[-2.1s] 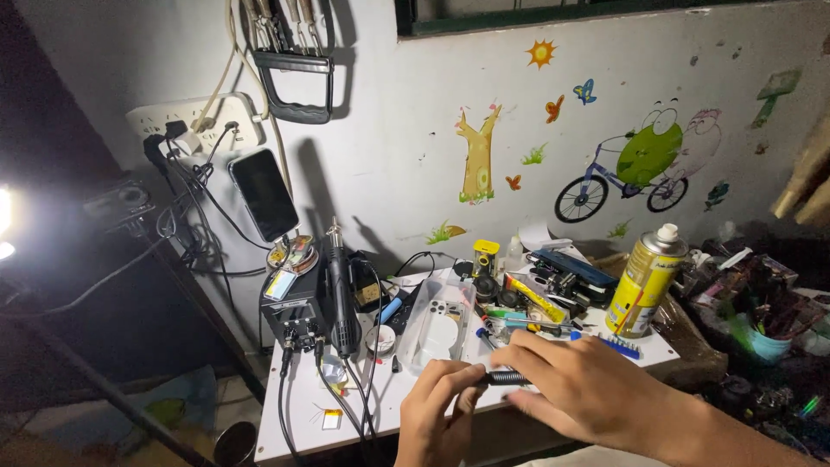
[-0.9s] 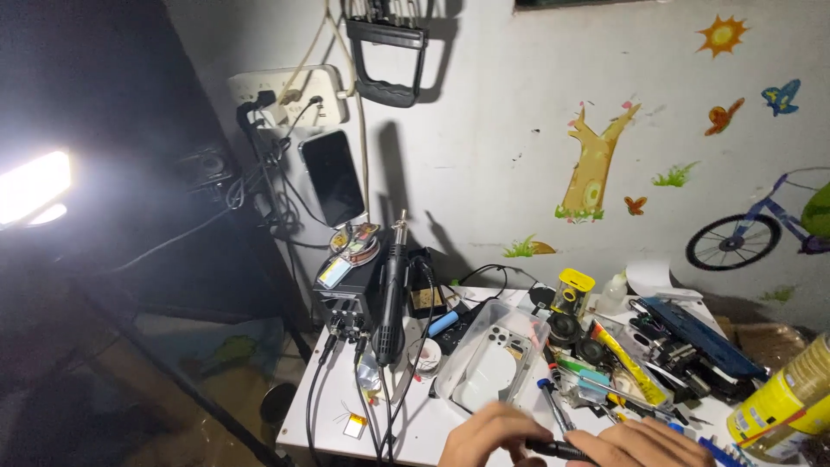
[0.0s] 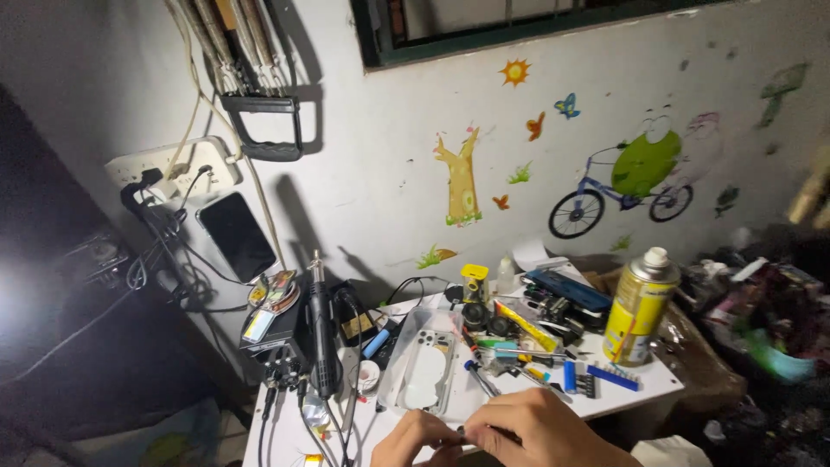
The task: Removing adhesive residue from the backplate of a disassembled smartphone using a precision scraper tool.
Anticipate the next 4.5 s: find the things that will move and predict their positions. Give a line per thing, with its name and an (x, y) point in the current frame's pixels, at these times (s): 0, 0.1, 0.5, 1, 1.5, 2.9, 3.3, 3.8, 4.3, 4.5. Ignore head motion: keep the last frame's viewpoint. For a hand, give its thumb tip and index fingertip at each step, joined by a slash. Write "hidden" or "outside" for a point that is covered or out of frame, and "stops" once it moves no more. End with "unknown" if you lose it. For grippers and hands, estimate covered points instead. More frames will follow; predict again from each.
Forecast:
dark pen-shaped precision scraper tool: (469, 437) (475, 441) (472, 454) (457, 450) (477, 385) (427, 300) stops
left hand: (457, 440)/(461, 441) (462, 444)/(467, 459) outside outside (429, 434)/(407, 405) (442, 413)/(406, 402) (445, 414)/(408, 411) (442, 412)/(403, 406) (441, 407)/(406, 412) (445, 409)/(407, 418)
right hand: (464, 432)/(478, 440) (462, 432)/(494, 456) (469, 450)/(473, 451) (457, 426)/(471, 445) (472, 387)/(478, 377) (420, 304)/(425, 294) (421, 303)/(425, 295) (418, 308)/(419, 300) stops

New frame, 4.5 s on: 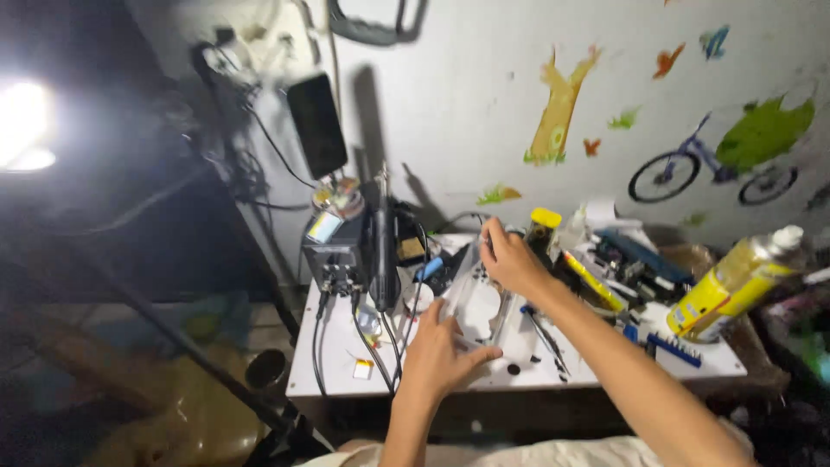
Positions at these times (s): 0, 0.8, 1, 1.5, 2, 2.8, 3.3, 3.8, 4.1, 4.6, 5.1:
dark pen-shaped precision scraper tool: (490, 244) (490, 249) (485, 247) (484, 243) (484, 250) (498, 246) (500, 245) (519, 241) (541, 252) stops
left hand: (503, 353)/(455, 353) (501, 353)/(456, 349) (500, 352)/(455, 348) (499, 352)/(456, 349) (499, 352)/(455, 346) (509, 345)/(464, 326) (495, 322)/(455, 315) (470, 285)/(471, 273) (472, 284)/(477, 277) (473, 282)/(483, 275) (481, 282)/(471, 279)
right hand: (482, 249)/(485, 245) (479, 249)/(485, 246) (477, 248)/(482, 245) (477, 246)/(478, 241) (475, 249)/(480, 245) (490, 244)/(497, 241) (495, 243)/(499, 239) (515, 235)/(522, 230) (537, 245)/(548, 242) (542, 251)/(553, 247) (541, 250)/(552, 250)

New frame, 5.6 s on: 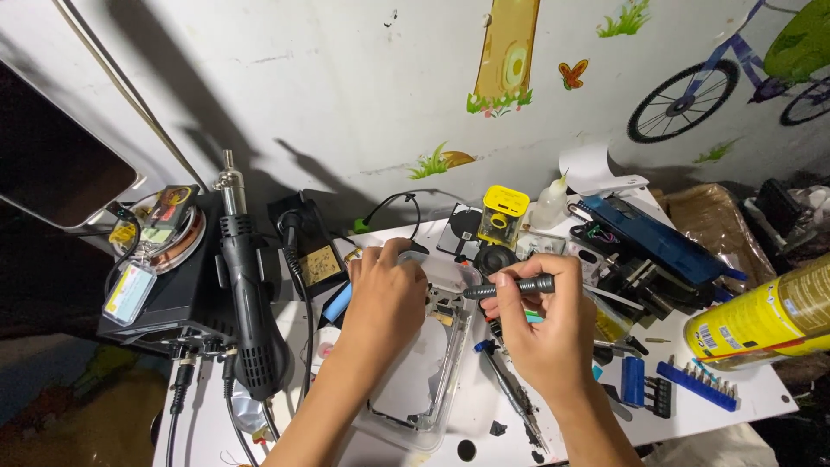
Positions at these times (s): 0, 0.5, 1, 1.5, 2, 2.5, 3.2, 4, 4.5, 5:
dark pen-shaped precision scraper tool: (510, 287) (508, 288) (510, 289) (510, 289) (508, 289) (497, 289) (505, 282) (471, 293) (433, 316) (394, 316)
left hand: (408, 280)/(413, 285) (381, 317)/(409, 308) (395, 302)/(420, 290) (402, 299)/(419, 296) (391, 311)/(412, 306) (384, 314)/(427, 299) (392, 296)/(425, 297) (407, 306)/(405, 299) (363, 359)/(377, 340) (437, 429)/(385, 376)
right hand: (502, 279)/(519, 278) (502, 282)/(520, 278) (503, 282)/(521, 279) (504, 282)/(521, 279) (501, 284)/(518, 279) (485, 287)/(507, 273) (493, 278)/(518, 266) (462, 288)/(482, 274) (420, 317)/(423, 297) (383, 314)/(382, 313)

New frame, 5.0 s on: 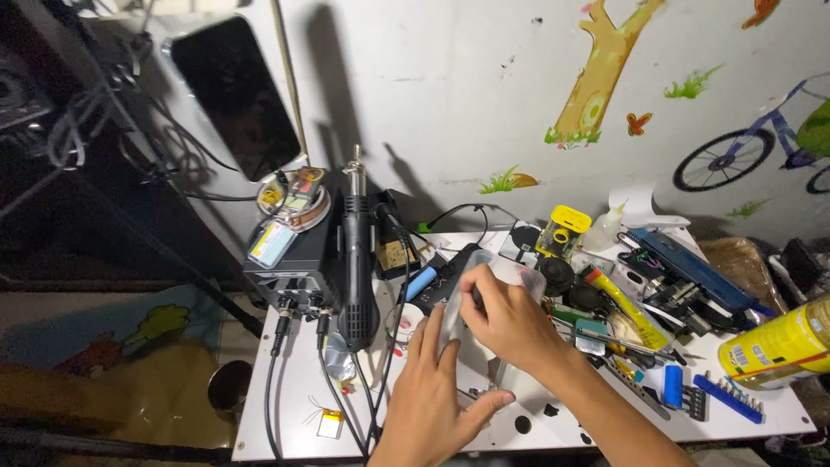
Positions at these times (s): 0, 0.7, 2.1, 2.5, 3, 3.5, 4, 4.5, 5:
dark pen-shaped precision scraper tool: (477, 298) (476, 303) (505, 321) (513, 322) (524, 315) (520, 306) (520, 301) (496, 325) (498, 341)
left hand: (512, 395)/(457, 353) (511, 401)/(455, 355) (513, 401)/(449, 385) (512, 401)/(449, 390) (512, 400)/(447, 388) (509, 395)/(465, 363) (509, 395)/(465, 364) (510, 419)/(448, 358) (515, 417)/(449, 360)
right hand: (466, 296)/(468, 294) (465, 300)/(466, 297) (495, 313)/(496, 317) (500, 318)/(503, 317) (513, 307)/(522, 305) (507, 301)/(515, 300) (508, 298)/(514, 298) (485, 322)/(490, 320) (485, 338)/(490, 337)

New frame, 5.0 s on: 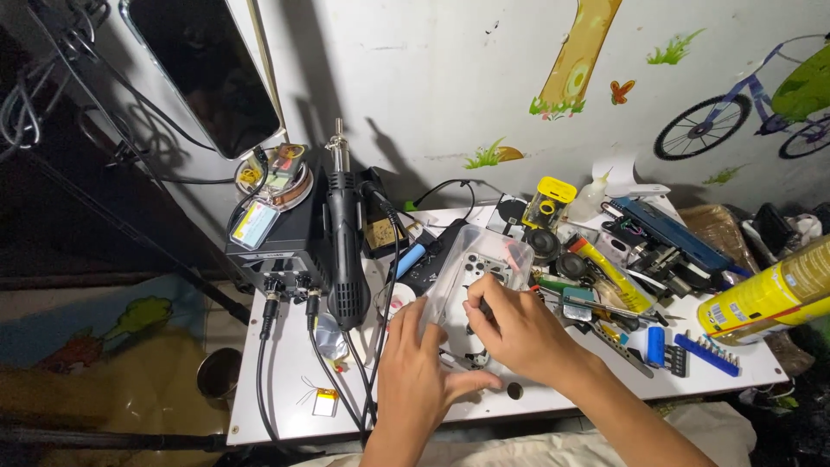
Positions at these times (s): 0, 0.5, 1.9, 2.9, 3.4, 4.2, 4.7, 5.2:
dark pen-shaped precision scraper tool: (485, 311) (479, 320) (493, 295) (487, 303) (479, 266) (489, 267) (558, 267) (584, 284)
left hand: (503, 383)/(437, 332) (514, 314)/(473, 258) (408, 242)/(459, 247) (367, 294)/(389, 261) (392, 305)/(390, 246) (390, 289)/(425, 240) (456, 321)/(462, 302) (458, 319)/(455, 316)
right hand: (472, 309)/(477, 308) (471, 328)/(469, 309) (486, 290)/(492, 272) (474, 301)/(474, 280) (466, 257)/(466, 242) (478, 260)/(473, 254) (556, 256)/(558, 249) (583, 275)/(588, 267)

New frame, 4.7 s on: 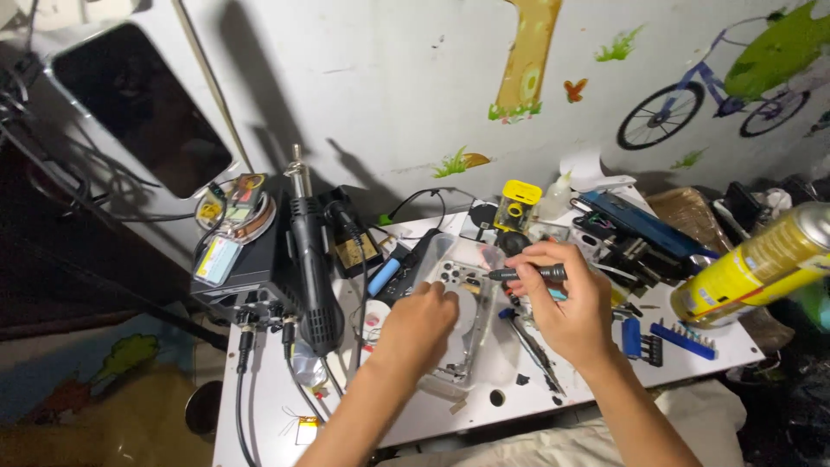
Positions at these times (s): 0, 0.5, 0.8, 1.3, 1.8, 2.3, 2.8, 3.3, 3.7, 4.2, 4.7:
dark pen-shaped precision scraper tool: (528, 274) (555, 288) (554, 299) (457, 287) (454, 287) (447, 287) (444, 277) (445, 278) (445, 277) (478, 270) (521, 280)
left hand: (440, 333)/(444, 313) (440, 332)/(437, 329) (435, 323)/(433, 324) (430, 259)/(446, 239) (447, 261)/(461, 242) (436, 257)/(457, 244) (435, 256)/(455, 244) (436, 237)/(462, 256) (426, 223)/(453, 236) (413, 246)/(437, 249) (465, 325)/(432, 278)
right hand: (525, 263)/(527, 255) (552, 280)/(557, 271) (547, 293)/(551, 282) (445, 285)/(448, 281) (444, 296)/(453, 291) (436, 296)/(438, 272) (438, 296)/(435, 255) (437, 293)/(435, 251) (440, 305)/(437, 269) (470, 266)/(464, 254) (512, 276)/(521, 252)

